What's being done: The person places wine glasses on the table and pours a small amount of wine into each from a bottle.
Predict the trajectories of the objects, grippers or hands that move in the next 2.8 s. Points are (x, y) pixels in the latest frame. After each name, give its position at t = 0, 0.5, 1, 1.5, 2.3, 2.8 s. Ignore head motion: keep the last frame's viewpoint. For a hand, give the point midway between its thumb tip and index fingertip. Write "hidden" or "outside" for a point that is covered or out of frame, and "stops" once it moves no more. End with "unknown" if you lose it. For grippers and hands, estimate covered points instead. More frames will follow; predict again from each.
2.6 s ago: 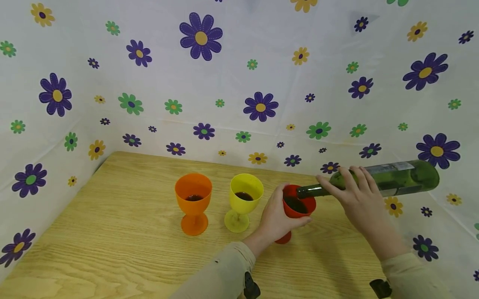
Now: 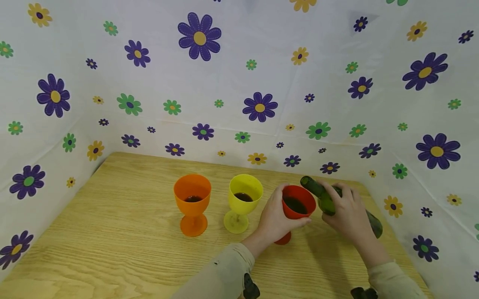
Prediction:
green glass wine bottle: (345, 208) (335, 200) (343, 192) (347, 190) stops
right hand: (320, 196) (323, 189) (342, 174) (350, 169) (355, 171) (361, 174)

